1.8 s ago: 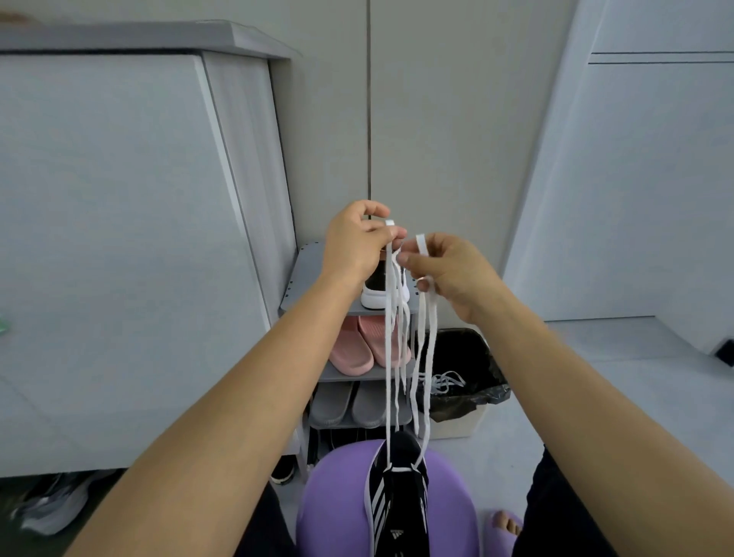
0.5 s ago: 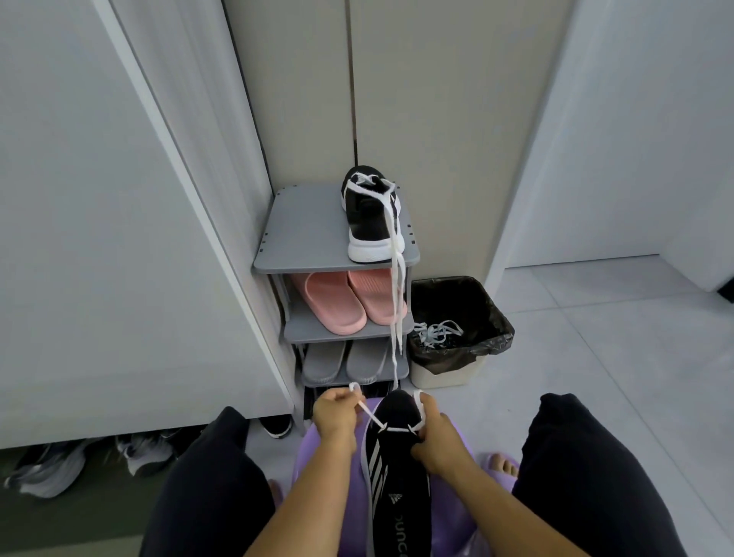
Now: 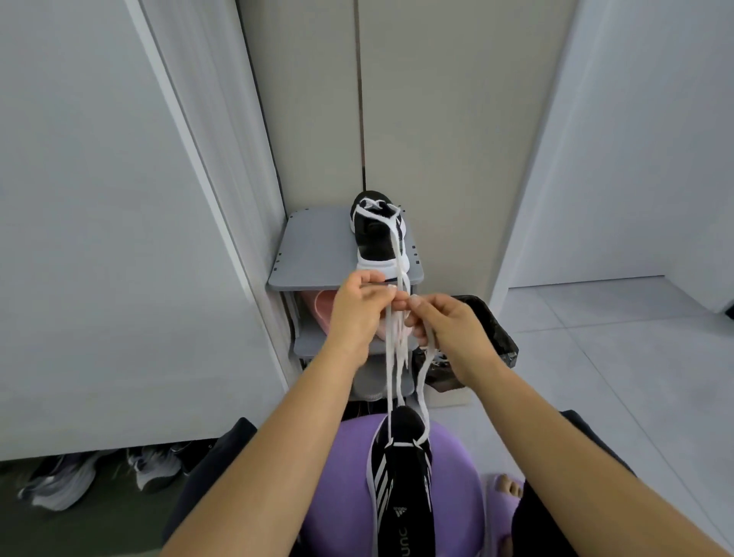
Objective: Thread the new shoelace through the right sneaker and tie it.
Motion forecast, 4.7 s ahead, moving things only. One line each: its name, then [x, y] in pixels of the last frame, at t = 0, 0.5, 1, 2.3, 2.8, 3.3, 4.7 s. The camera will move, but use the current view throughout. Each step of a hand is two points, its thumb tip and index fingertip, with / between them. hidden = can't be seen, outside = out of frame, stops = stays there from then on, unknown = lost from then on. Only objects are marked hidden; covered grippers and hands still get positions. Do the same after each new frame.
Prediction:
white flat shoelace: [401, 385] [401, 356] [414, 341] [420, 395] [405, 434] [409, 428] [418, 345]
black sneaker with white stripes: [400, 496] [400, 496] [400, 496] [410, 495] [417, 489] [409, 496] [409, 496]
left hand: [392, 295]/[387, 283] [391, 218]/[389, 205] [412, 205]/[402, 190] [402, 434]/[375, 429] [398, 430]/[398, 433] [403, 403]/[393, 392] [412, 241]/[416, 235]
right hand: [411, 304]/[402, 314] [412, 235]/[399, 239] [415, 225]/[410, 222] [415, 331]/[413, 317] [417, 451]/[419, 402] [412, 421]/[420, 377] [428, 212]/[414, 224]

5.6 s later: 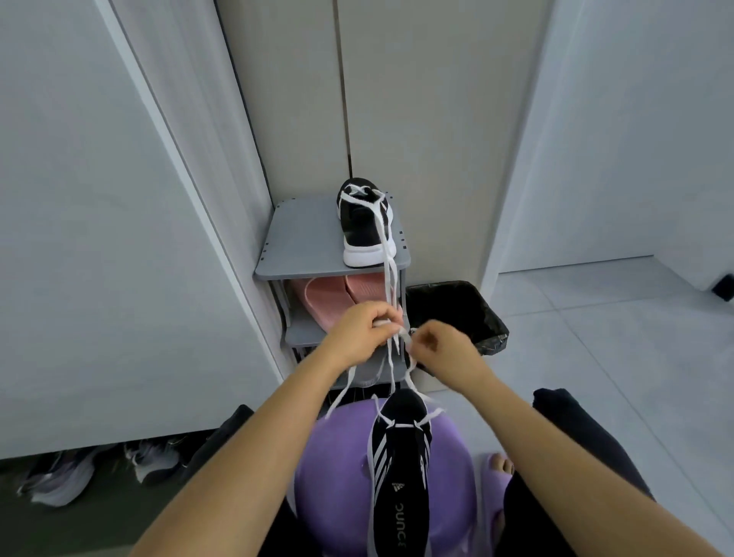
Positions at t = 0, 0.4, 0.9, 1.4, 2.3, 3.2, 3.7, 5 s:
white flat shoelace: [407, 385] [391, 424] [400, 426] [392, 424] [391, 422] [401, 418] [387, 421] [384, 426]
left hand: [399, 326]/[405, 325] [380, 418]/[369, 423] [380, 408]/[385, 417] [374, 396]/[379, 399] [397, 371]/[398, 373] [393, 390]/[388, 392] [378, 442]/[387, 433] [377, 445]/[386, 436]
right hand: [405, 345]/[410, 341] [406, 428]/[427, 421] [417, 433]/[429, 429] [410, 412]/[427, 404] [399, 380]/[394, 381] [399, 403]/[402, 403] [399, 432]/[400, 438] [393, 433]/[392, 437]

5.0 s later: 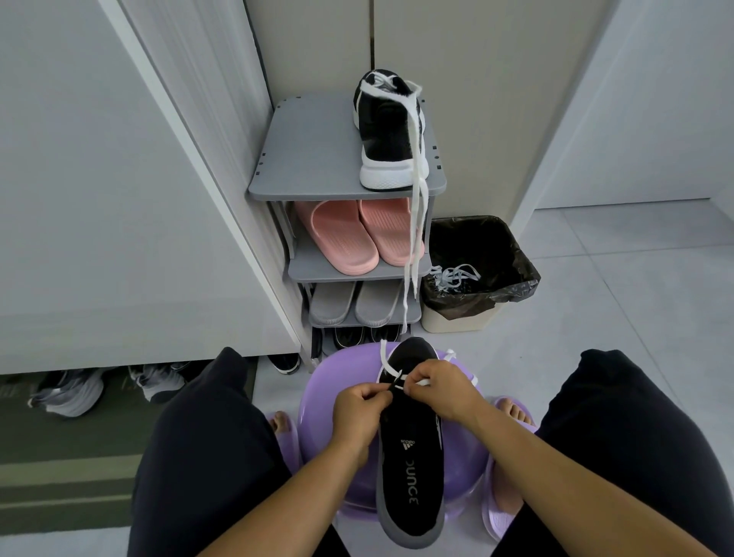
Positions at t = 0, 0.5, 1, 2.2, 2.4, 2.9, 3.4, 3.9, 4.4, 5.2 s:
white flat shoelace: [396, 376] [396, 374] [371, 381] [414, 383] [403, 383] [399, 383] [393, 387] [396, 384] [387, 384] [382, 381]
left hand: [388, 394]/[398, 386] [389, 385]/[394, 387] [237, 347]/[246, 338] [398, 393]/[396, 392] [357, 398]/[353, 399] [376, 397]/[376, 378] [331, 398]/[332, 398] [381, 392]/[380, 392] [371, 401]/[373, 373] [386, 385]/[385, 383]
right hand: [406, 383]/[404, 387] [401, 380]/[399, 382] [431, 379]/[443, 355] [422, 394]/[428, 363] [423, 394]/[433, 353] [421, 384]/[425, 361] [421, 381]/[419, 373] [402, 394]/[395, 360] [399, 385]/[388, 368] [391, 384]/[385, 377]

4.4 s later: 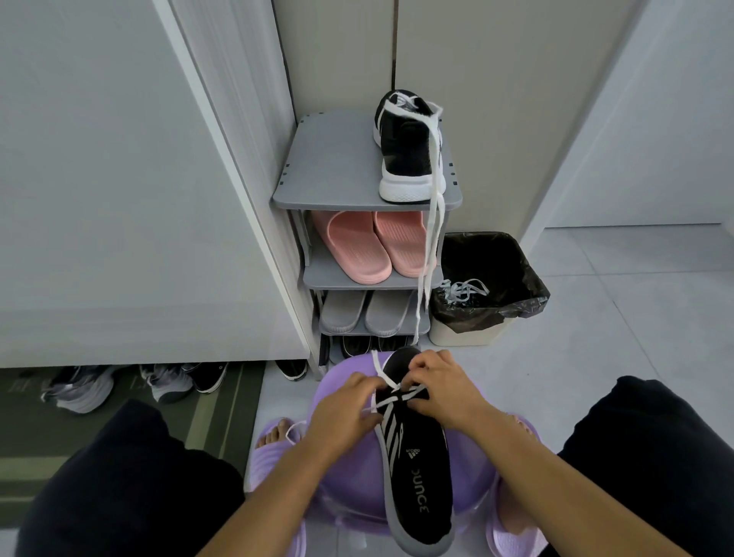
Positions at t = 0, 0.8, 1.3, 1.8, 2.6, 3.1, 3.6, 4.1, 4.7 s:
white flat shoelace: [396, 393] [391, 389] [390, 381] [391, 384] [409, 369] [412, 385] [405, 395] [372, 372] [381, 371]
left hand: [380, 409]/[382, 381] [395, 394]/[394, 392] [398, 396]/[393, 399] [393, 396]/[385, 407] [408, 370]/[408, 374] [372, 377]/[367, 352] [411, 327]/[413, 330] [330, 326]/[327, 332] [385, 353]/[381, 324]
right hand: [409, 394]/[397, 376] [400, 392]/[395, 386] [402, 386]/[407, 394] [405, 378]/[409, 381] [403, 331]/[405, 345] [452, 311]/[462, 334] [433, 301]/[418, 312] [460, 296]/[449, 303] [415, 309]/[411, 332]

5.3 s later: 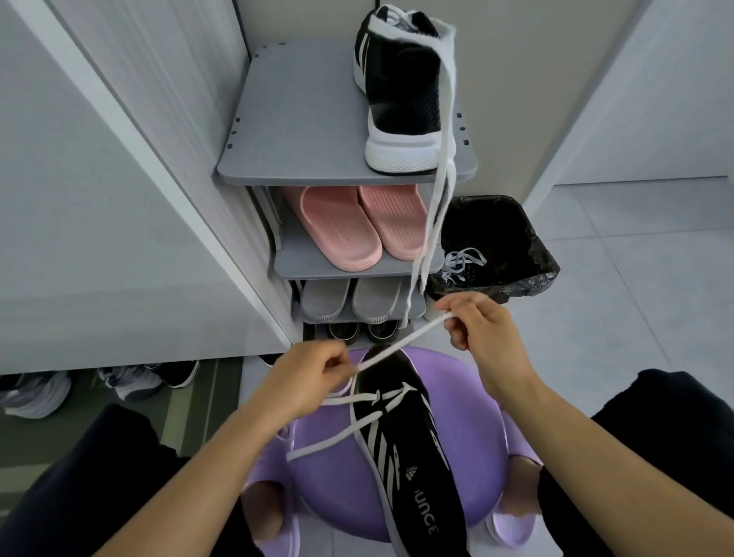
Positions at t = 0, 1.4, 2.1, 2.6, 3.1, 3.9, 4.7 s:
white flat shoelace: [369, 381] [324, 404] [326, 402] [326, 400] [324, 401] [344, 397] [378, 397]
black sneaker with white stripes: [408, 456] [416, 469] stops
left hand: [357, 362]/[346, 375] [406, 397]/[410, 398] [421, 400]/[425, 403] [420, 398]/[424, 401] [421, 400]/[426, 405] [422, 413]/[418, 383] [417, 432]/[371, 403]
right hand: [451, 304]/[435, 306] [422, 399]/[418, 402] [432, 404]/[427, 401] [433, 403]/[428, 398] [432, 403]/[426, 397] [447, 389]/[443, 395] [454, 372]/[462, 393]

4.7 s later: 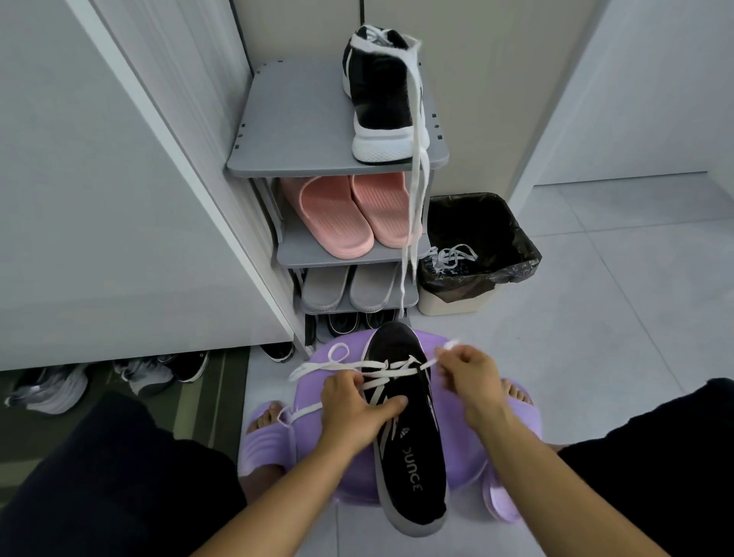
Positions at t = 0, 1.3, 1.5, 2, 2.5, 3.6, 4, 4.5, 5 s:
white flat shoelace: [373, 370] [392, 371] [394, 370] [399, 368] [400, 368] [397, 366] [413, 352] [400, 358] [384, 369]
left hand: [408, 397]/[367, 376] [380, 383]/[377, 385] [381, 382]/[379, 384] [379, 381]/[377, 384] [369, 378]/[371, 387] [367, 290]/[380, 292] [340, 285]/[354, 286] [373, 309]/[383, 305] [383, 334]/[384, 332]
right hand: [442, 346]/[448, 362] [444, 346]/[447, 356] [433, 357]/[434, 367] [438, 355]/[443, 364] [442, 357]/[443, 363] [424, 339]/[433, 306] [468, 337]/[469, 339] [413, 323]/[411, 340] [391, 340]/[387, 340]

